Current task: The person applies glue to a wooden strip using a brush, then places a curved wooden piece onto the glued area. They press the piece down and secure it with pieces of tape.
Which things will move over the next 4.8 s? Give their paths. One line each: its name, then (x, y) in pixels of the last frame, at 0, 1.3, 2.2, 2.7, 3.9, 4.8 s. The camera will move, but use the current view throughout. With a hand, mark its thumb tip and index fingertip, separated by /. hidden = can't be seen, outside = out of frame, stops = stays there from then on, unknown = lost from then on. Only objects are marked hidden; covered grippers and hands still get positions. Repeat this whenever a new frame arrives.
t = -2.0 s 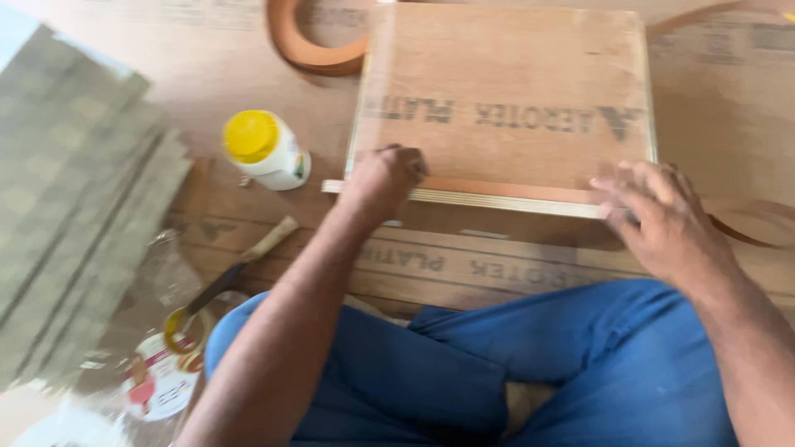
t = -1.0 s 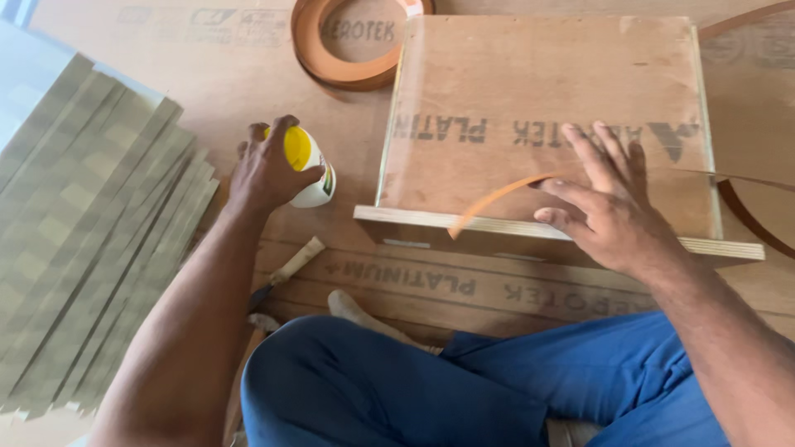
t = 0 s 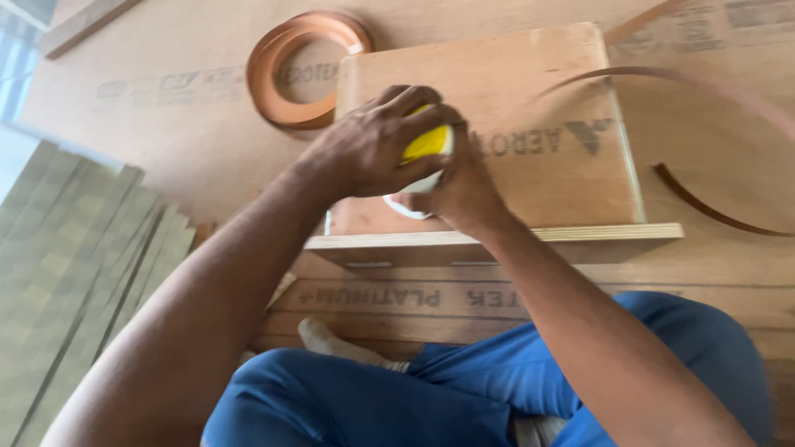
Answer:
white glue jar: (416, 190) (405, 197) (410, 181) (412, 176) (232, 216) (235, 229)
yellow jar lid: (425, 137) (434, 152) (415, 138) (402, 114) (220, 286) (220, 286)
small flat glue spreader: hidden hidden hidden hidden (243, 242) (184, 210)
left hand: (446, 163)/(454, 111) (446, 180)/(464, 120) (423, 192)/(424, 104) (431, 129)/(417, 74) (255, 208)/(250, 182) (156, 207)/(152, 205)
right hand: (397, 199)/(438, 112) (389, 201)/(436, 121) (386, 201)/(441, 116) (389, 203)/(438, 116) (235, 261)/(244, 168) (238, 253)/(254, 195)

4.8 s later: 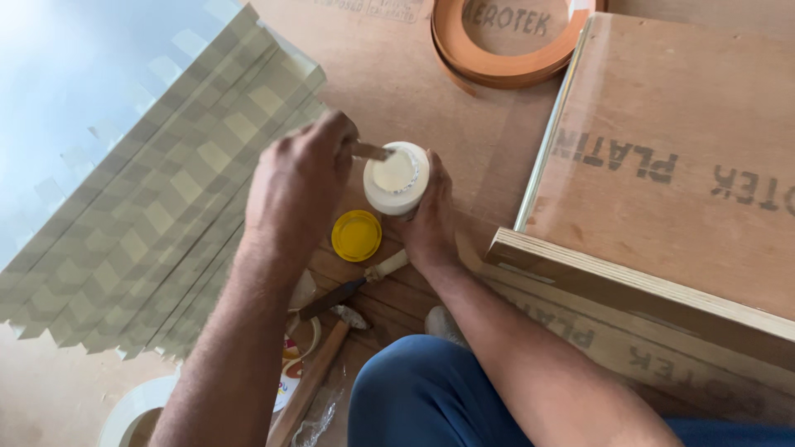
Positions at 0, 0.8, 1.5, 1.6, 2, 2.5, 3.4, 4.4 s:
white glue jar: (397, 183) (433, 203) stops
small flat glue spreader: (371, 151) (355, 182) (361, 212) (366, 212) (418, 182) (558, 198) (538, 215) (575, 200)
plywood drawer box: (702, 180) (730, 185) (735, 185) (746, 186) outside outside stops
left hand: (353, 141)/(348, 136) (333, 191)/(333, 169) (335, 214)/(341, 203) (328, 221)/(337, 208) (411, 207)/(403, 192) (548, 230)/(539, 219) (537, 243)/(525, 221) (553, 233)/(550, 212)
right hand: (384, 209)/(432, 150) (661, 297)/(704, 279) (631, 264)/(648, 235) (649, 278)/(665, 240) (739, 311)/(757, 265) outside outside outside

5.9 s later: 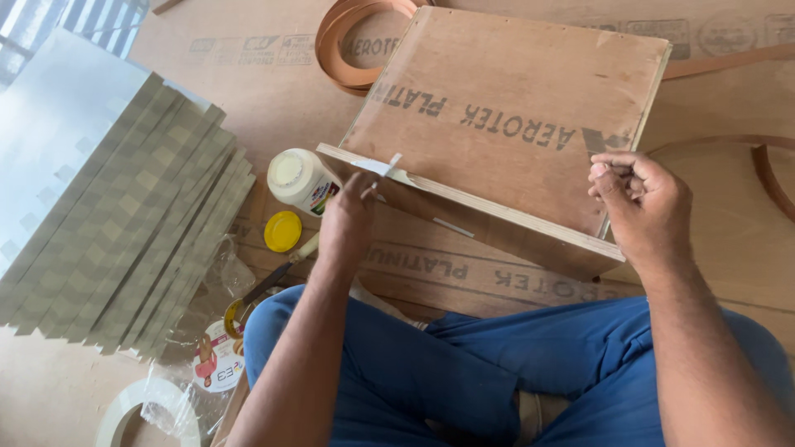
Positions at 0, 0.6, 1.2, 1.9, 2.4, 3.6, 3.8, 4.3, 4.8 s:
small flat glue spreader: (383, 175) (447, 214) (469, 199) (429, 197) (501, 238) (465, 218) (533, 232) (519, 241) (569, 246)
left hand: (373, 190)/(375, 174) (439, 233)/(435, 215) (449, 225)/(449, 209) (422, 222)/(423, 199) (494, 266)/(491, 240) (465, 238)/(462, 219) (524, 260)/(519, 242) (517, 273)/(513, 250) (566, 279)/(556, 247)
right hand: (599, 168)/(598, 159) (606, 166)/(603, 155) (612, 163)/(611, 151) (625, 154)/(622, 145) (631, 149)/(629, 142) (663, 139)/(659, 134) (666, 140)/(662, 135) (696, 133)/(687, 129) (724, 129)/(709, 127)

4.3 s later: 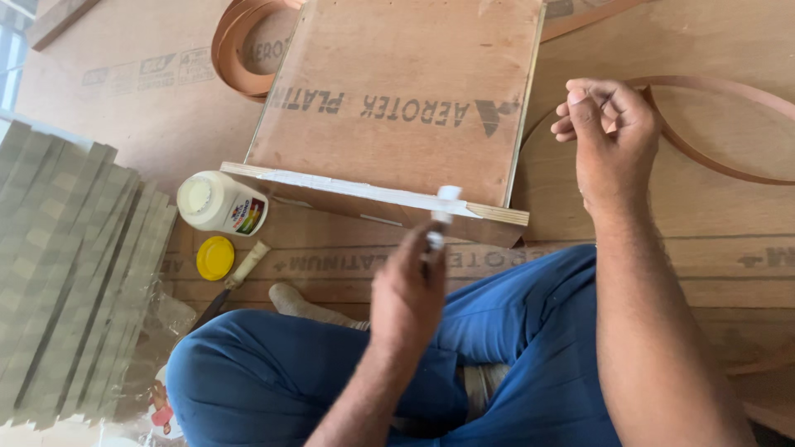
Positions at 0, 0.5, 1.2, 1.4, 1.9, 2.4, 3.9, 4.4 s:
small flat glue spreader: (441, 217) (487, 214) (526, 228) (394, 193) (385, 210) (455, 214) (346, 209) (296, 174)
left hand: (442, 249)/(438, 227) (489, 247)/(478, 218) (522, 261)/(513, 237) (406, 222)/(397, 202) (394, 234)/(385, 220) (452, 249)/(450, 229) (333, 228)/(329, 204) (295, 203)/(290, 186)
right hand: (576, 90)/(571, 87) (599, 83)/(589, 83) (619, 77)/(606, 80) (623, 77)/(610, 80) (617, 79)/(605, 84) (624, 80)/(611, 84) (622, 102)/(614, 101) (626, 103)/(617, 105)

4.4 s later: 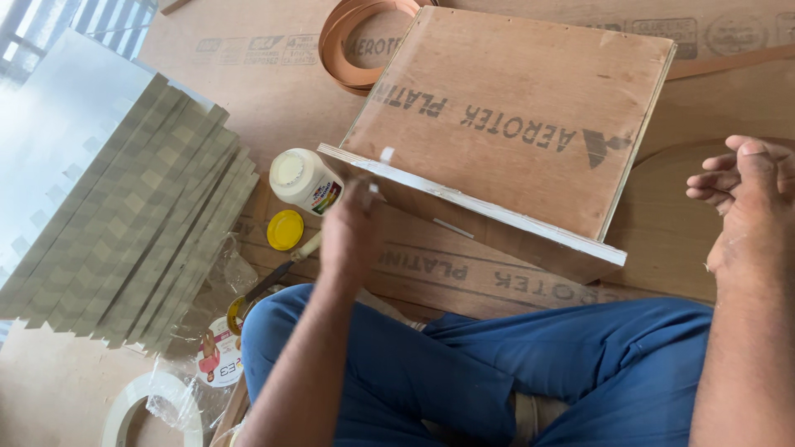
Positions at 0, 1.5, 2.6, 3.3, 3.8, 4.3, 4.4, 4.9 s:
small flat glue spreader: (379, 173) (368, 176) (488, 214) (533, 220) (494, 237) (553, 242) (512, 224) (623, 269)
left hand: (374, 201)/(371, 184) (368, 196)/(364, 178) (474, 240)/(481, 218) (517, 254)/(522, 231) (494, 263)/(489, 239) (537, 272)/(544, 246) (504, 256)/(499, 232) (605, 306)/(604, 273)
right hand: (751, 153)/(738, 153) (745, 149)/(729, 148) (738, 147)/(721, 145) (743, 143)/(724, 142) (756, 140)/(732, 144) (761, 140)/(734, 140) (760, 140)/(733, 140) (774, 140)/(747, 139)

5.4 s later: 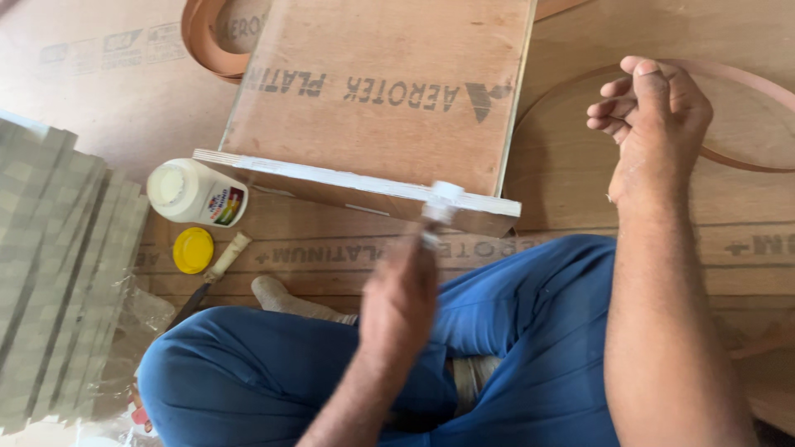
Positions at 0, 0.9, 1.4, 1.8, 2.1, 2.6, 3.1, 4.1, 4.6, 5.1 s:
long curved edge-banding strip: (752, 81) (752, 81) (752, 81) (752, 81) (752, 81) (752, 81) (752, 81) outside outside (522, 15)
small flat glue spreader: (436, 215) (380, 191) (481, 202) (361, 180) (464, 205) (530, 223) (186, 189) (191, 181) stops
left hand: (428, 251)/(423, 225) (382, 222)/(378, 199) (468, 233)/(472, 216) (359, 208)/(355, 186) (449, 246)/(453, 221) (518, 264)/(520, 230) (184, 208)/(165, 197) (325, 162)/(344, 142) (351, 155)/(351, 155) (373, 143)/(388, 144)
right hand: (647, 67)/(626, 70) (647, 65)/(627, 70) (647, 65)/(625, 70) (652, 71)/(630, 71) (650, 63)/(628, 69) (651, 63)/(629, 67) (620, 103)/(610, 103) (661, 112)/(670, 103) outside (493, 162)/(498, 143)

